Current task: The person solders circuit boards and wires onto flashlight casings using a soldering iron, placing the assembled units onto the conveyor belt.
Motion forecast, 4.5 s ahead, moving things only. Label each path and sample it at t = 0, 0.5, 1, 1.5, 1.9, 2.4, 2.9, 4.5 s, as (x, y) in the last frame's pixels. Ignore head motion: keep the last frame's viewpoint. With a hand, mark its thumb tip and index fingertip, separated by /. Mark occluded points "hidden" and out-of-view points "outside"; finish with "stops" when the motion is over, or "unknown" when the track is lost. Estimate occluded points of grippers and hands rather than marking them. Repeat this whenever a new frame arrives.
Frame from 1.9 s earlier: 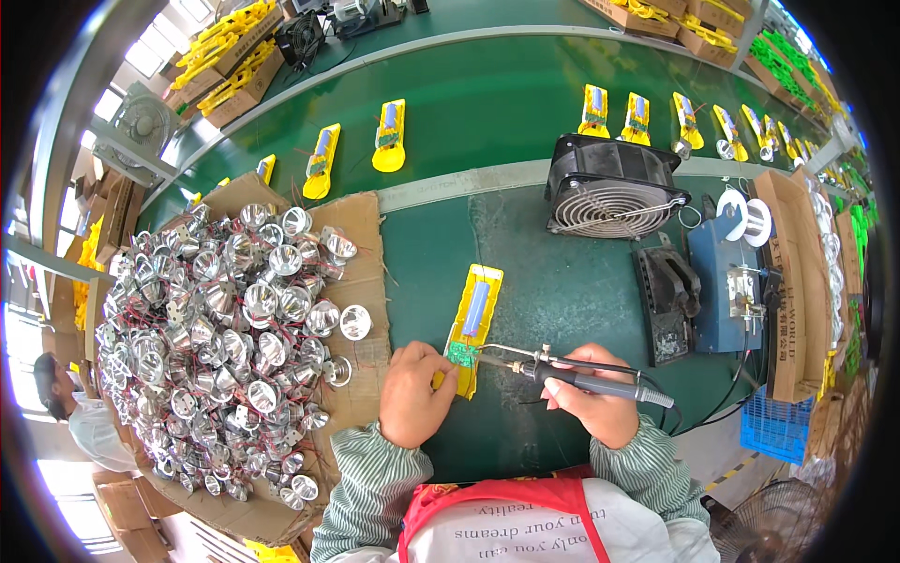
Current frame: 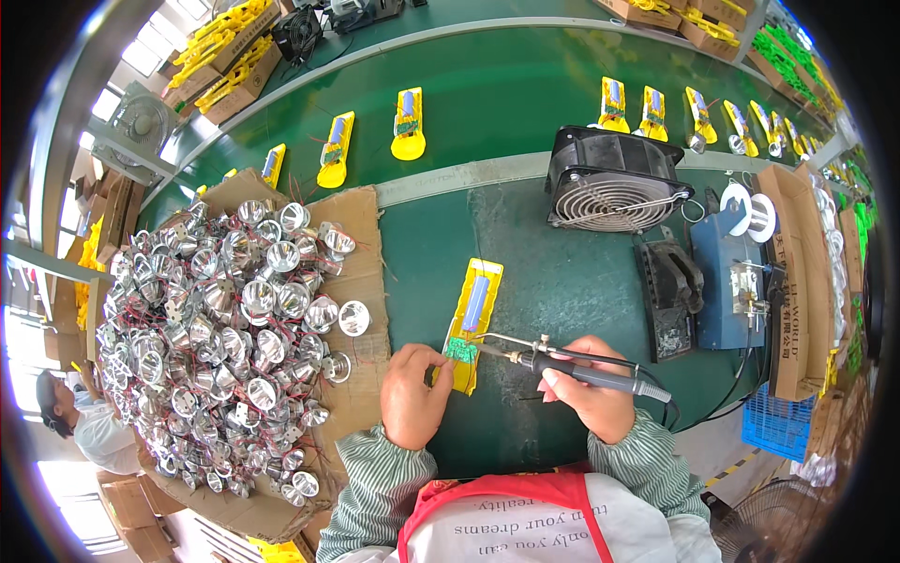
grey soldering iron: (584, 372) (609, 370) (623, 360) (625, 360) (622, 384) (606, 404) (573, 392) (571, 386)
yellow flashlight casing: (471, 322) (480, 266) (596, 96) stops
yellow flashlight casing: (408, 124) (408, 124) (408, 124) (435, 160) (462, 331) stops
silver reflector cup with wires: (353, 318) (353, 318) (353, 318) (353, 318) (353, 318) (356, 338) hidden hidden
left hand: (448, 366)/(440, 365) (459, 332)/(440, 303) (490, 133)/(484, 98) (448, 216)/(447, 164) (468, 406)/(463, 364) (376, 369)/(382, 356) (438, 379)/(435, 376) (430, 379)/(428, 372)
right hand: (551, 375)/(553, 362) (587, 372)/(594, 359) (599, 361)/(607, 349) (606, 366)/(616, 352) (605, 388)/(614, 376) (584, 410)/(592, 395) (540, 397)/(548, 382) (539, 392)/(546, 377)

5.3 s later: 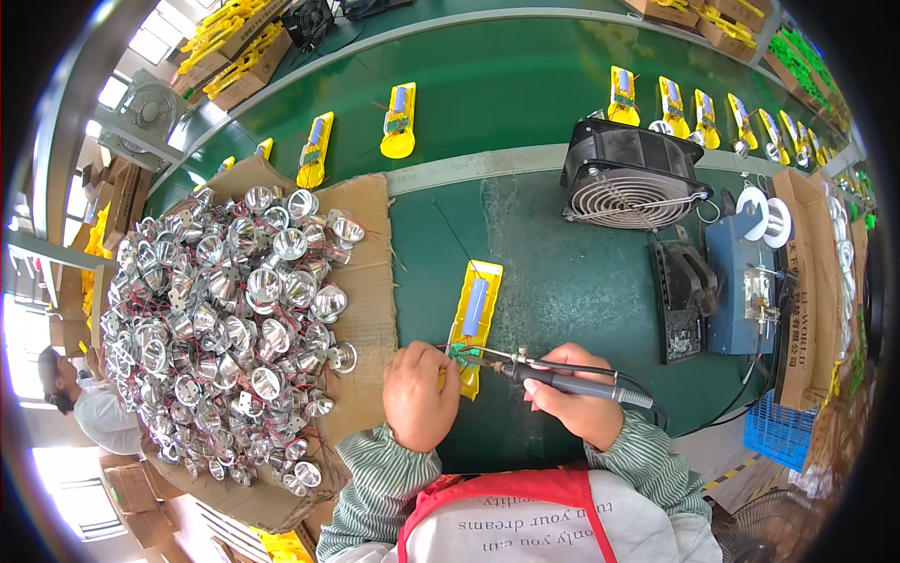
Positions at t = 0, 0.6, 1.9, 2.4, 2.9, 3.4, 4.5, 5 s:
grey soldering iron: (570, 381) (604, 380) (634, 364) (624, 391) (618, 400) (607, 402) (576, 374) (588, 384)
yellow flashlight casing: (472, 325) (476, 331) (583, 113) stops
yellow flashlight casing: (399, 120) (399, 120) (451, 187) (472, 327) stops
left hand: (451, 369)/(445, 367) (463, 386)/(451, 371) (449, 252)/(453, 200) (361, 408)/(353, 406) (325, 456)/(319, 452) (407, 377)/(403, 373) (446, 368)/(440, 367) (446, 369)/(440, 368)
right hand: (531, 386)/(538, 375) (576, 382)/(581, 367) (615, 365)/(624, 353) (605, 393)/(614, 380) (597, 401)/(606, 386) (580, 403)/(589, 388) (543, 378)/(549, 364) (559, 388)/(566, 374)

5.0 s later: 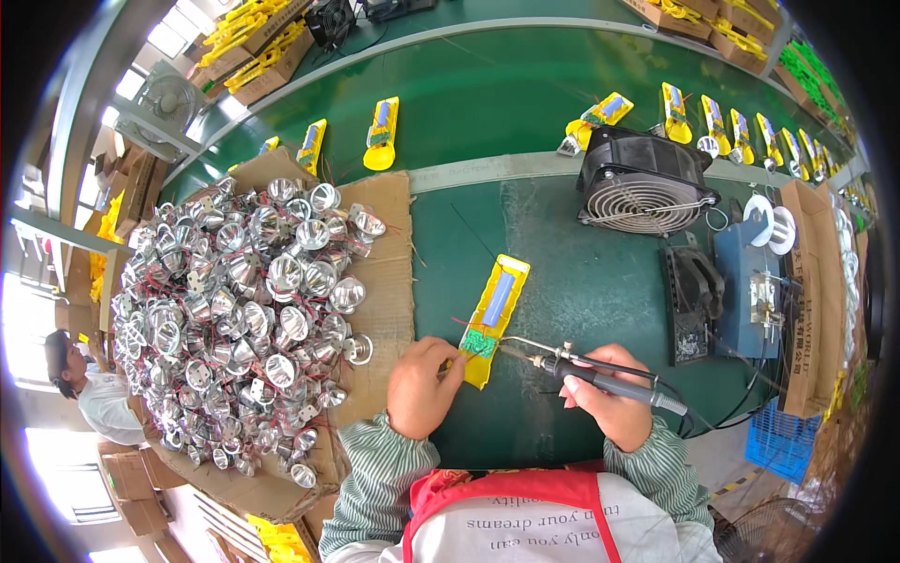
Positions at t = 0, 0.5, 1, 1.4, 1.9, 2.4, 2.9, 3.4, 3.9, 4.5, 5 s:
grey soldering iron: (600, 380) (600, 383) (591, 379) (584, 374) (605, 374) (634, 368) (640, 353) (643, 359) (641, 393) (632, 394) (617, 390)
yellow flashlight casing: (491, 320) (489, 321) (492, 319) (493, 317) (493, 316) (515, 215) (606, 98) stops
yellow flashlight casing: (381, 132) (381, 132) (381, 132) (381, 132) (381, 132) (381, 132) (415, 114) (450, 192) (487, 315) stops
silver reflector cup with wires: hidden (438, 387) hidden hidden hidden hidden (573, 133) stops
left hand: (461, 364)/(456, 362) (424, 370)/(418, 367) (464, 363)/(462, 360) (466, 364)/(462, 361) (467, 366)/(463, 361) (490, 286)/(479, 251) (447, 135)/(445, 101) (460, 241)/(459, 194) (424, 400)/(420, 385) (340, 371)/(336, 375) (428, 351)/(419, 326)
right hand: (572, 383)/(579, 370) (569, 387)/(575, 374) (558, 381)/(567, 369) (550, 380)/(559, 368) (575, 375)/(582, 363) (609, 367)/(617, 355) (616, 353)/(625, 341) (624, 356)/(632, 345) (613, 389)/(620, 375) (606, 394)/(614, 381) (586, 392)/(595, 379)

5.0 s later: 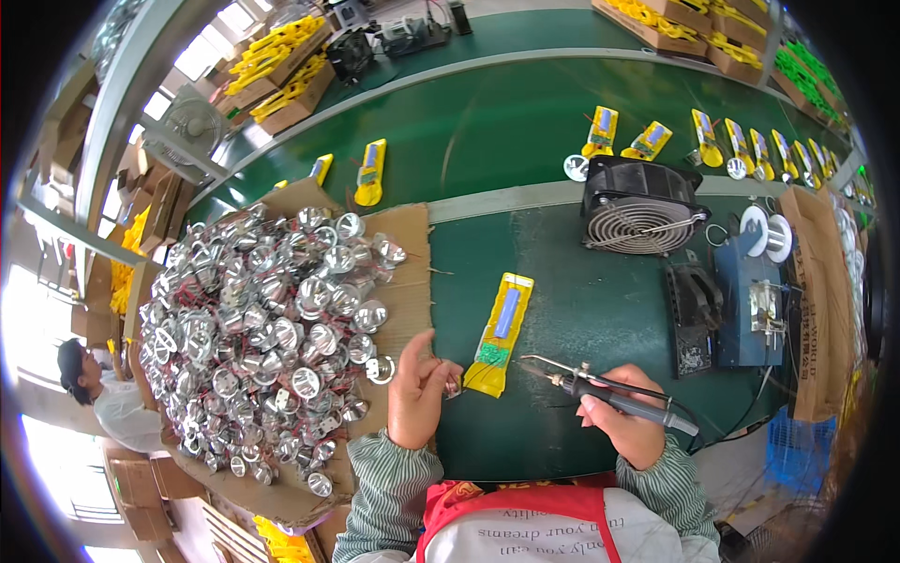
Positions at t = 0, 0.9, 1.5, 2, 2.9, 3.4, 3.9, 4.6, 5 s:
grey soldering iron: (619, 400) (589, 382) (602, 387) (591, 382) (602, 383) (629, 379) (640, 363) (641, 382) (637, 399)
yellow flashlight casing: (499, 335) (501, 330) (503, 329) (505, 328) (506, 326) (510, 266) (619, 129) stops
yellow flashlight casing: (370, 172) (370, 172) (370, 172) (370, 172) (370, 172) (370, 172) (370, 172) (474, 238) (506, 345)
silver reflector cup with wires: (451, 386) hidden hidden hidden hidden hidden (581, 177) hidden hidden
left hand: (444, 367)/(436, 344) (480, 376)/(476, 374) (478, 378)/(476, 372) (478, 369)/(475, 367) (481, 373)/(475, 371) (493, 336)/(479, 305) (471, 163)/(466, 131) (458, 291)/(460, 242) (483, 407)/(477, 371)
right hand: (589, 403)/(597, 390) (557, 387)/(565, 377) (570, 389)/(579, 378) (558, 386)/(566, 375) (571, 385)/(579, 373) (605, 381)/(612, 368) (613, 364)/(621, 356) (613, 377)/(614, 371) (615, 399)/(624, 387)

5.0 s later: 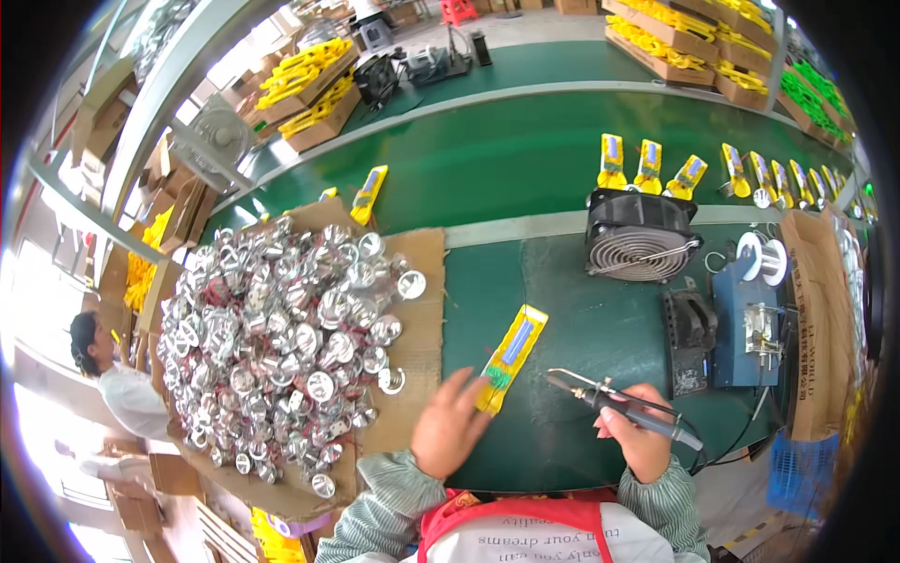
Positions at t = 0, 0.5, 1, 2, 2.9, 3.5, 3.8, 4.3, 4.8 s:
grey soldering iron: (630, 412) (622, 422) (619, 419) (596, 409) (580, 399) (601, 407) (597, 408) (585, 405) (583, 404)
silver reflector cup with wires: (374, 359) (374, 359) (396, 373) hidden hidden hidden hidden (456, 331) (456, 331)
silver reflector cup with wires: (385, 329) (385, 329) (412, 350) stops
left hand: (485, 418)/(482, 383) (427, 394)/(410, 391) (375, 406)/(375, 393) (475, 392)/(473, 387) unknown
right hand: (608, 413)/(618, 401) (599, 424)/(607, 413) (595, 421)/(604, 409) (569, 413)/(578, 402) (551, 402)/(558, 391) (570, 409)/(579, 399) (570, 408)/(576, 397) (556, 407)/(565, 397) (553, 407)/(559, 398)

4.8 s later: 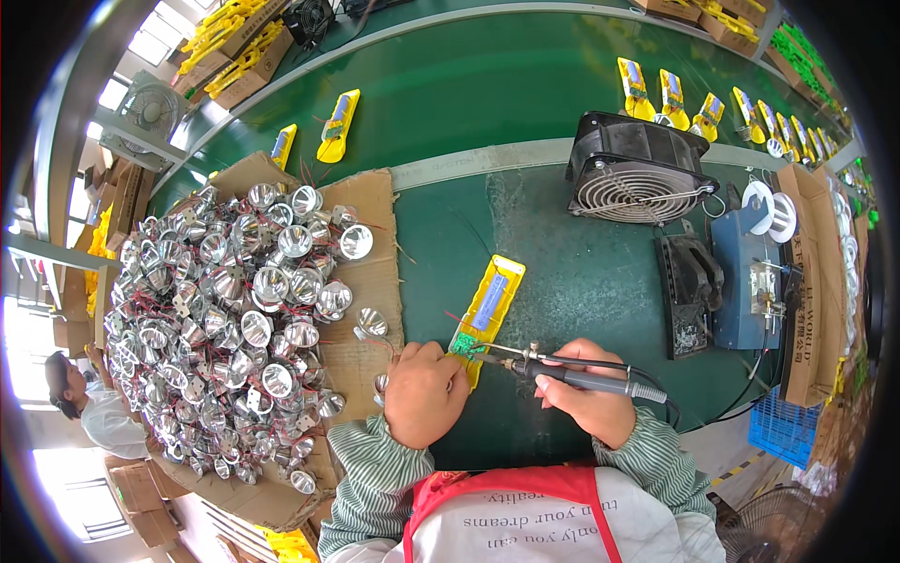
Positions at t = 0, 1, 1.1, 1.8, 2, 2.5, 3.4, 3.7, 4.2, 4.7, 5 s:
grey soldering iron: (578, 377) (630, 367) (631, 365) (643, 349) (639, 351) (657, 360) (647, 406) (625, 419) (604, 412) (603, 410) (616, 417)
yellow flashlight casing: (482, 320) (498, 273) (501, 257) (627, 87) stops
yellow flashlight casing: (337, 125) (337, 125) (337, 125) (358, 113) (351, 118) (452, 182) (517, 351) stops
silver reflector cup with wires: (382, 387) (382, 387) (382, 387) (382, 387) (382, 387) (382, 387) (435, 317) (455, 414) hidden hidden hidden
silver reflector cup with wires: (370, 324) (372, 323) (368, 322) (426, 303) stops
left hand: (459, 376)/(457, 376) (471, 349)/(457, 320) (471, 328)/(457, 297) (393, 127)/(381, 92) (356, 149)/(330, 115) (443, 236)/(417, 167) (450, 359)/(458, 344) (465, 387)/(465, 377) (475, 387)/(471, 383) stops
right hand: (543, 383)/(549, 370) (601, 369)/(606, 355) (605, 367)/(609, 353) (616, 347)/(619, 338) (614, 347)/(613, 338) (629, 360)/(636, 347) (624, 407)/(631, 392) (593, 421)/(603, 405) (570, 413)/(578, 400) (569, 411)/(578, 400) (582, 417)/(592, 406)

